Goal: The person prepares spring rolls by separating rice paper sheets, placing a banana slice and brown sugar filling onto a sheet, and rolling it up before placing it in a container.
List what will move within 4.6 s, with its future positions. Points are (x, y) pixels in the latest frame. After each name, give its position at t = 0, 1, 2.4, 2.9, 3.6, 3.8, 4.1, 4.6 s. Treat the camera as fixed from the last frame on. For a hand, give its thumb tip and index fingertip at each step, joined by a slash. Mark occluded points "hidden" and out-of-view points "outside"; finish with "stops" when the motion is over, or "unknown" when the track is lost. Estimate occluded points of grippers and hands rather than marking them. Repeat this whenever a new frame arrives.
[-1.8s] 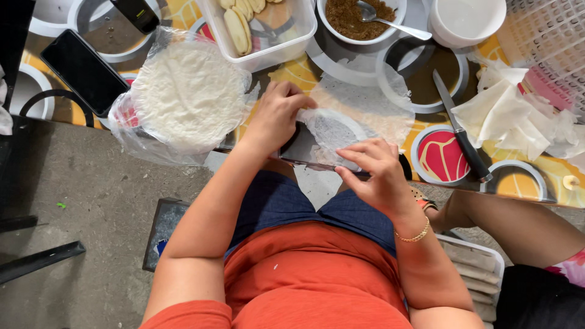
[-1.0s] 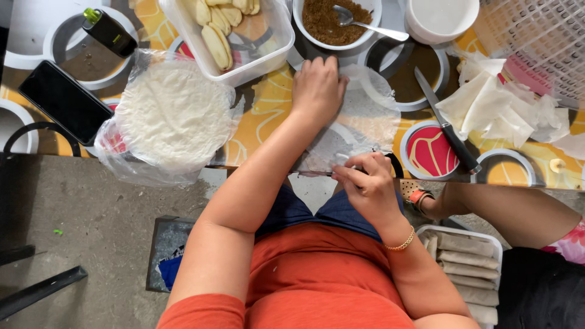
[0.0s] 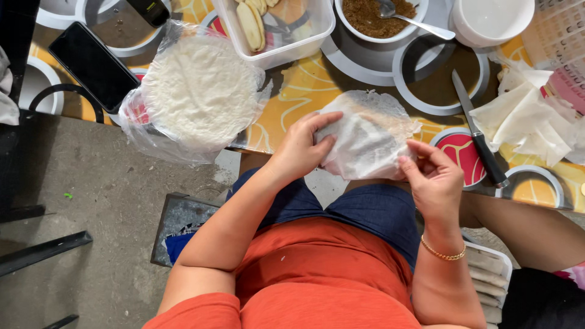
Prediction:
thin round rice paper sheet: (367, 135) (370, 109) (361, 86) stops
torn white rice paper sheet: (521, 114) (521, 114) (427, 118) (374, 126) (382, 107) (371, 124) (371, 128) (393, 109)
left hand: (335, 134)/(343, 109) (340, 104)/(339, 71) (373, 119)/(379, 103) (339, 123)/(349, 113) (333, 113)/(333, 88) (328, 138)/(325, 114) (329, 145)/(324, 118) (339, 128)/(328, 96)
right hand: (403, 156)/(411, 139) (492, 120)/(498, 116) (465, 77)/(478, 53) (408, 136)/(421, 109) (430, 116)/(436, 102) (411, 142)/(415, 129) (409, 152)/(415, 136) (430, 143)/(448, 112)

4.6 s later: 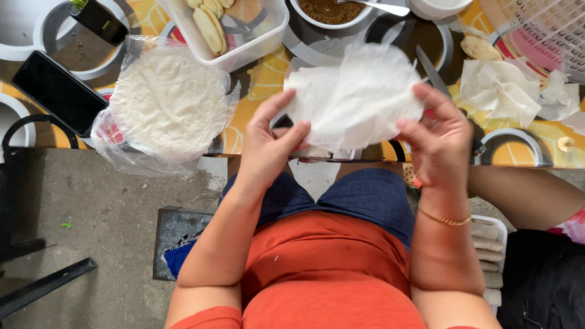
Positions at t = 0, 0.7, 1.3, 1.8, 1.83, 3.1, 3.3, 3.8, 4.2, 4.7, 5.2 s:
torn white rice paper sheet: (356, 99) (343, 130) (347, 123) (340, 127) stops
small torn rice paper piece: (499, 91) (499, 91) (499, 91) (499, 91) (501, 94) (364, 141) (357, 139) (356, 168) (347, 177) (356, 199) (345, 212)
left hand: (307, 125)/(293, 94) (307, 155)/(295, 125) (358, 185)/(357, 139) (363, 185)/(364, 143) (363, 185)/(363, 143) (326, 150)/(324, 140) (311, 146)/(310, 138) (368, 170)/(370, 163) (364, 189)/(361, 166) (372, 222)/(349, 188) (355, 251)/(339, 178)
right hand: (399, 127)/(412, 93) (381, 156)/(391, 126) (411, 140)/(414, 129) (504, 116)/(527, 98) (503, 118)/(524, 100) (419, 125)/(437, 105) (420, 126)/(430, 114) (383, 164)/(384, 152) (575, 118)/(565, 116) (430, 140)/(466, 103) (485, 112)/(494, 100)

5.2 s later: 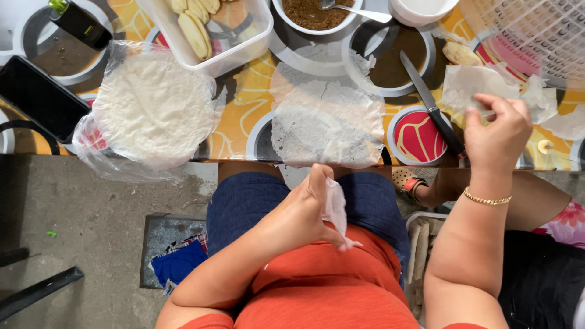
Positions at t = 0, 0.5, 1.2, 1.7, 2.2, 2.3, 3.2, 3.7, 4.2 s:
small torn rice paper piece: (335, 210) (328, 193) (326, 127) (327, 102) (323, 105) (324, 102) (329, 101) stops
metal spoon: (354, 11) (354, 11) (354, 11) (354, 11) (354, 11) (354, 11) outside outside outside
left hand: (345, 249)/(329, 176) (341, 231)/(309, 160) (298, 121)/(280, 88) (284, 91)/(273, 61) (285, 90)/(284, 77) (282, 90)/(285, 80) (272, 84)/(277, 75) (268, 80)/(270, 63) (271, 80)/(272, 66)
right hand: (472, 111)/(480, 99) (322, 180)/(316, 167) (366, 120)/(367, 110) (359, 87)/(363, 68) (340, 124)/(340, 113) (335, 127)/(334, 119) outside outside outside

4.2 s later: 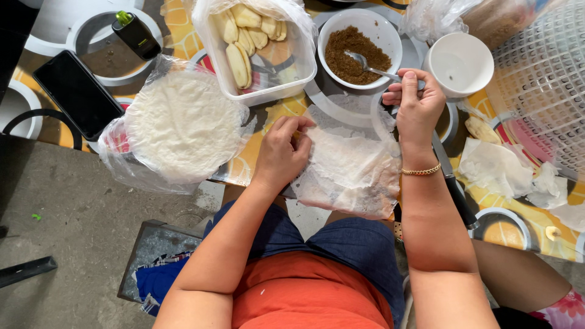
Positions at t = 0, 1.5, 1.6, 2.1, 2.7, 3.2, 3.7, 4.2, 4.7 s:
metal spoon: (379, 71) (395, 129) (386, 151) (391, 169) (391, 168) (395, 171) (376, 170) (378, 147) (374, 61)
left hand: (305, 137)/(309, 125) (301, 136)/(304, 127) (301, 136)/(304, 128) (302, 136)/(305, 129) (302, 138)/(306, 130) (302, 136)/(305, 130) (302, 137)/(305, 130) (299, 148)/(300, 135) (229, 65)/(252, 54)
right hand: (409, 71)/(400, 74) (442, 129)/(431, 129) (428, 150)/(417, 150) (426, 183)/(420, 177) (431, 184)/(423, 180) (446, 195)/(437, 191) (416, 189)/(406, 184) (434, 161)/(421, 159) (423, 79)/(434, 65)

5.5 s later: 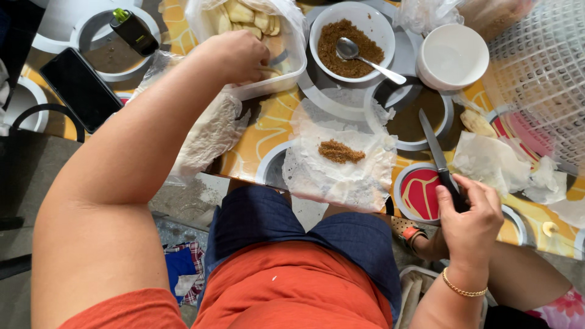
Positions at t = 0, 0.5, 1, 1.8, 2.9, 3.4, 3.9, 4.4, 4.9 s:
black-handled knife: (442, 169) (448, 184) (421, 199) (253, 138) (409, 158) (439, 179) stops
short-cut banana slice: hidden (259, 71) (262, 63) (239, 60) hidden hidden (355, 137) (323, 145) (324, 155)
long banana slice: hidden hidden hidden hidden hidden (265, 53) (363, 158) (362, 161) (356, 162)
left hand: (260, 78)/(259, 66) (259, 79)/(264, 69) (255, 72)/(254, 55) (231, 67)/(248, 57) (259, 73)/(258, 66) (261, 65)/(250, 58) (342, 159)/(356, 143) (324, 151)/(343, 128) (330, 161)/(333, 145)
right hand: (443, 186)/(458, 179) (445, 192)/(456, 186) (427, 205)/(425, 192) (289, 142)/(285, 122) (411, 174)/(418, 159) (435, 191)/(444, 183) (378, 156)/(373, 145) (381, 172)/(381, 161) (366, 170)/(365, 157)

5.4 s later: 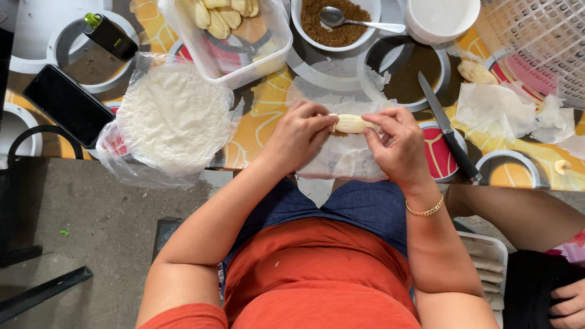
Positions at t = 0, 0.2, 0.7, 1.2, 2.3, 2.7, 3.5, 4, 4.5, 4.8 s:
thin round rice paper sheet: (338, 90) (338, 90) (338, 90) (338, 90) (329, 111) (331, 112) (332, 123) (332, 120) (317, 117) (308, 115)
torn white rice paper sheet: (343, 163) (343, 163) (343, 163) (341, 151) (337, 134) (340, 123) (338, 134) (336, 123) (320, 118) (312, 118)
short-cut banana slice: (333, 122) (332, 122) (317, 123) (317, 123) hidden hidden hidden hidden hidden hidden
left hand: (329, 127)/(335, 116) (327, 132)/(335, 120) (310, 174)/(321, 151) (300, 150)/(309, 138) (325, 149)/(322, 140) (318, 123)/(319, 112) (330, 146)/(329, 130) (318, 124)/(321, 117) (291, 129)/(286, 113) (276, 126)/(276, 119)
right hand: (363, 129)/(363, 118) (358, 130)/(356, 119) (375, 167)/(377, 147) (377, 146)/(371, 136) (347, 133)/(348, 131) (352, 110)/(353, 104) (340, 146)/(334, 128) (342, 124)/(343, 120) (304, 120)/(316, 112) (291, 118)/(318, 110)

